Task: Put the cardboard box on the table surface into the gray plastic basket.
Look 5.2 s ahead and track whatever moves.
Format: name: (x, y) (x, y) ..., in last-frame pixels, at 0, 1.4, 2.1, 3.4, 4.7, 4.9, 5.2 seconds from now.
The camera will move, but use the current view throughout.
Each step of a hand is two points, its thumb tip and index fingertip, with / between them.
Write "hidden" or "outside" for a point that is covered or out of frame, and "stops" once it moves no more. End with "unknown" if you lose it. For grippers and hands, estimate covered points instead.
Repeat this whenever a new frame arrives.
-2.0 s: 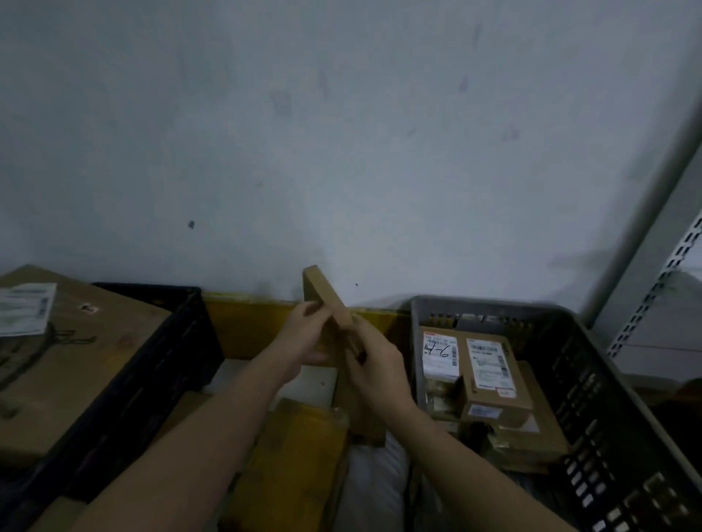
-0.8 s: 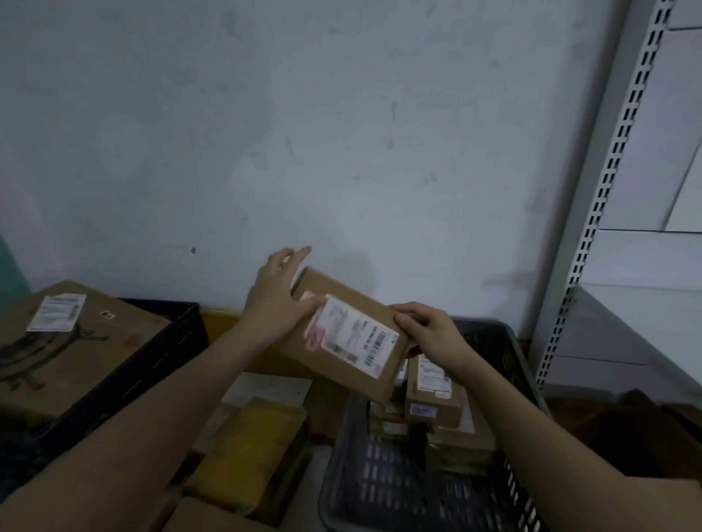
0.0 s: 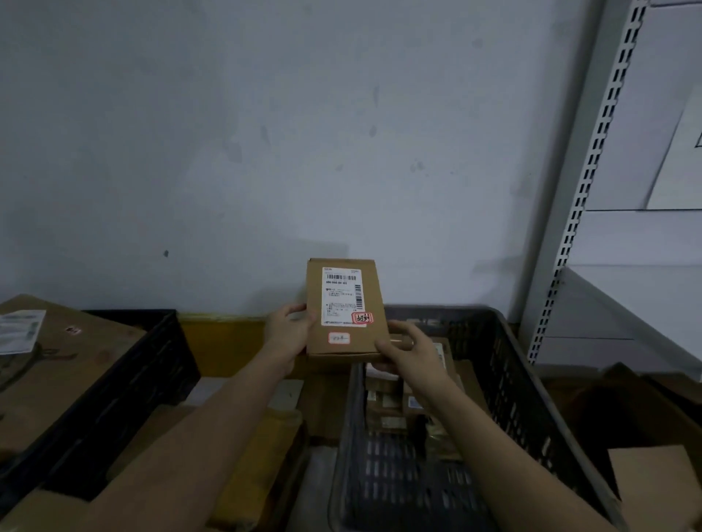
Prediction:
flat brown box with pink sticker below label: (346, 308) (431, 360) (440, 378) stops
flat brown box with pink sticker above label: (326, 404) (326, 404) (313, 391) (285, 341) (415, 341) (441, 357) (434, 352)
left hand: (315, 310)/(305, 301) (364, 419)/(345, 367) (275, 398)/(275, 387) (285, 328)/(287, 338) (368, 406)/(339, 384) (361, 427)/(337, 384) (358, 425)/(339, 385)
right hand: (378, 342)/(385, 323) (450, 355)/(452, 346) (310, 403)/(314, 409) (278, 368)/(278, 341) (453, 375)/(456, 370) (475, 382)/(479, 380) (466, 374)/(478, 375)

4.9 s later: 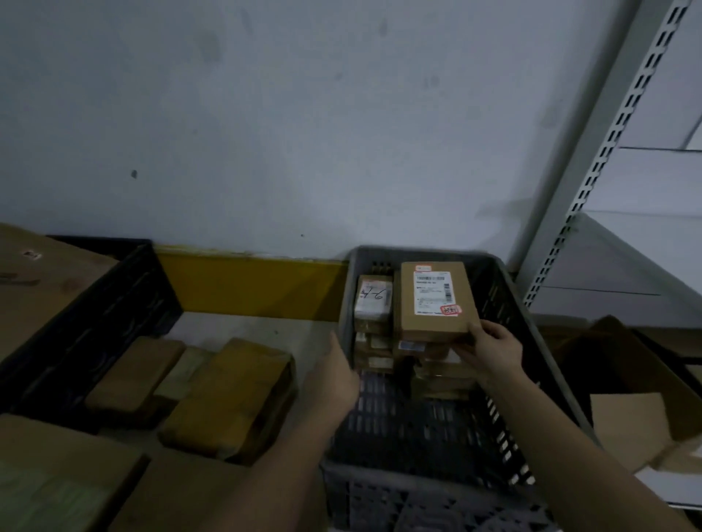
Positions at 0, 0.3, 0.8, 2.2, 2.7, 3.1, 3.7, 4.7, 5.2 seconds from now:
flat brown box with pink sticker above label: (437, 301) (430, 295) (417, 295) stops
large taped cardboard box with two white labels: (186, 496) (186, 496) (186, 496) outside (117, 469) (90, 365) (115, 308) (195, 309) (465, 336)
left hand: (349, 366)/(325, 323) (346, 364)/(327, 324) (344, 365)/(328, 330) (94, 460)/(118, 406) outside outside outside outside/(32, 313) (283, 348)/(291, 333)
right hand: (470, 327)/(473, 325) (460, 318)/(470, 321) (450, 316)/(452, 322) outside (248, 420)/(245, 494) (175, 398)/(195, 355) (144, 391)/(217, 311) (262, 354)/(280, 344) (583, 352)/(577, 369)

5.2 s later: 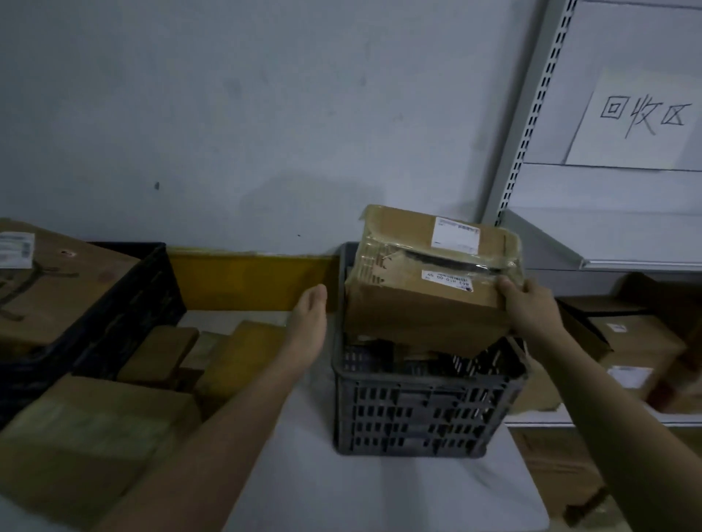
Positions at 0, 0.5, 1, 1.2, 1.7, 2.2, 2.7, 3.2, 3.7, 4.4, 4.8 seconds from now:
large taped cardboard box with two white labels: (432, 281) (412, 344) (410, 359) stops
small box with pale yellow label: (206, 354) (206, 354) (206, 354) (206, 354) (206, 354) (206, 354) (202, 353) (207, 357) (204, 276) (269, 250) (301, 254)
left hand: (319, 283)/(317, 283) (352, 324)/(336, 325) (369, 351)/(333, 323) (371, 351)/(334, 325) (339, 329)/(315, 325) (196, 329)/(182, 320) (172, 359)/(175, 338) (172, 367)/(181, 343) (190, 278)/(212, 298) (235, 229)/(234, 231) (282, 231)/(279, 233)
right hand: (498, 273)/(498, 287) (463, 339)/(476, 334) (458, 367)/(453, 366) (453, 369)/(450, 366) (414, 297)/(411, 290) (243, 295)/(248, 287) (183, 359)/(199, 326) (195, 371)/(197, 329) (201, 281)/(223, 248) (286, 252)/(291, 234) (325, 245)/(320, 244)

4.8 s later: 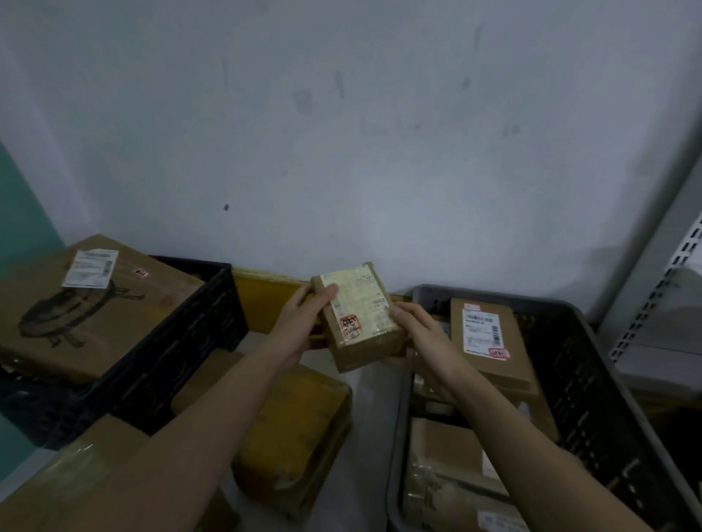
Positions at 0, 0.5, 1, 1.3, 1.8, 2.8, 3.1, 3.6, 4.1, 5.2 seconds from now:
flat brown box with pink sticker below label: hidden hidden hidden hidden hidden hidden hidden (530, 402) hidden (523, 339)
flat brown box with pink sticker above label: (489, 342) (489, 342) (489, 342) (489, 342) (489, 342) (489, 342) (488, 342) (530, 367) (542, 345) (543, 336)
small box with pale yellow label: (358, 316) (433, 315) (479, 383) (463, 403) (464, 406) (497, 396) (556, 336) (534, 304) (489, 305) (450, 331)
left hand: (336, 286)/(334, 284) (406, 282)/(394, 281) (420, 370)/(404, 352) (415, 367)/(401, 353) (427, 369)/(403, 346) (433, 352)/(437, 349) (467, 359)/(461, 343) (507, 374)/(498, 362) (484, 374)/(483, 373) (413, 359)/(404, 343)
right hand: (390, 311)/(384, 305) (465, 324)/(453, 321) (521, 366)/(507, 387) (494, 376)/(489, 393) (474, 382)/(472, 401) (513, 366)/(501, 382) (596, 338)/(558, 344) (559, 307)/(551, 309) (505, 307)/(500, 313) (510, 372)/(540, 344)

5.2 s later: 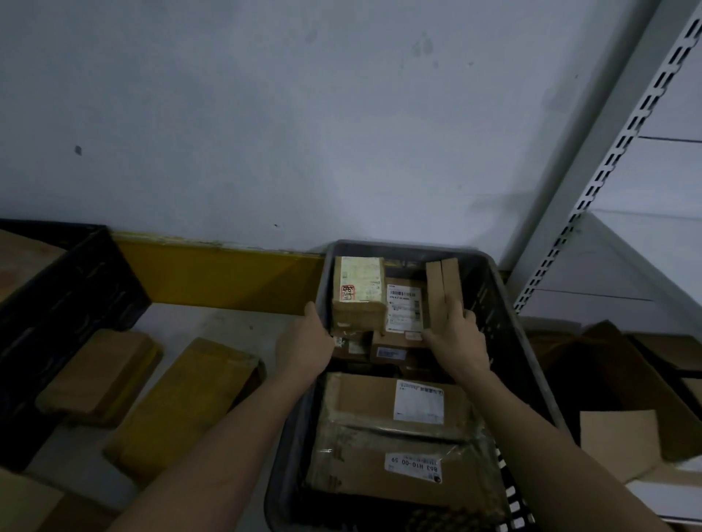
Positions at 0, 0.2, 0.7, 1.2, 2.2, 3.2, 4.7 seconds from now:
flat brown box with pink sticker below label: (435, 294) (446, 273) (439, 354) (428, 354) (441, 349) hidden (448, 356)
flat brown box with pink sticker above label: (452, 291) (465, 270) (429, 304) (422, 302) (439, 302) stops
small brown box with yellow-taped sides: (99, 375) (99, 375) (99, 375) (99, 375) (99, 375) (104, 370) (175, 278)
left hand: (319, 326)/(311, 309) (320, 327)/(311, 309) (322, 325)/(313, 311) (387, 352)/(395, 341) (426, 338)/(424, 352) (103, 372)/(74, 342) (99, 272)/(117, 270)
right hand: (420, 329)/(450, 298) (432, 310)/(463, 274) (381, 343)/(402, 307) (434, 310)/(466, 311) (455, 313)/(472, 315) (132, 384)/(162, 350) (156, 290)/(205, 279)

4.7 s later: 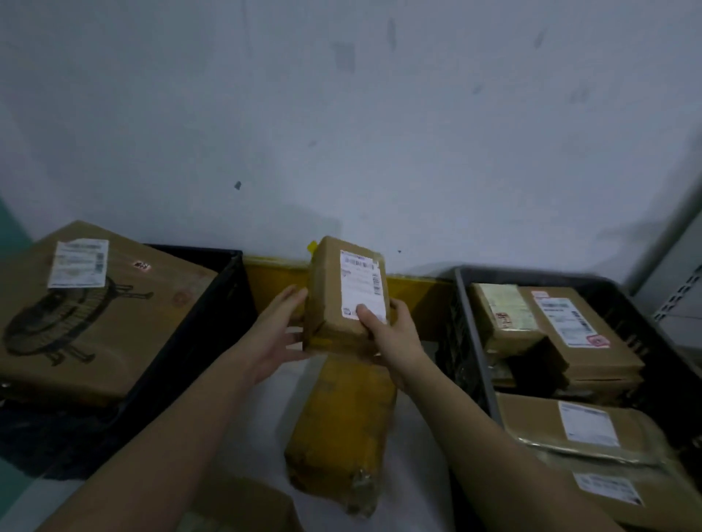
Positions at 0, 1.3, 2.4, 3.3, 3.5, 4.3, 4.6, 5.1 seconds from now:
small brown box with yellow-taped sides: (347, 296) (563, 295) (519, 354) (529, 359) stops
yellow tape-wrapped box: (342, 431) (342, 431) (342, 431) (342, 431) (350, 428) (352, 365) (354, 311) (315, 279)
left hand: (312, 289)/(306, 288) (513, 353)/(468, 325) (534, 365)/(504, 334) (421, 343)/(390, 321) (342, 377)/(315, 361) (350, 388)/(318, 371) (368, 349)/(303, 319) (294, 313)/(301, 318)
right hand: (358, 306)/(381, 298) (616, 313)/(608, 307) (556, 363)/(570, 362) (491, 318)/(485, 305) (405, 364)/(407, 352) (373, 396)/(381, 381) (349, 377)/(375, 344) (424, 300)/(427, 294)

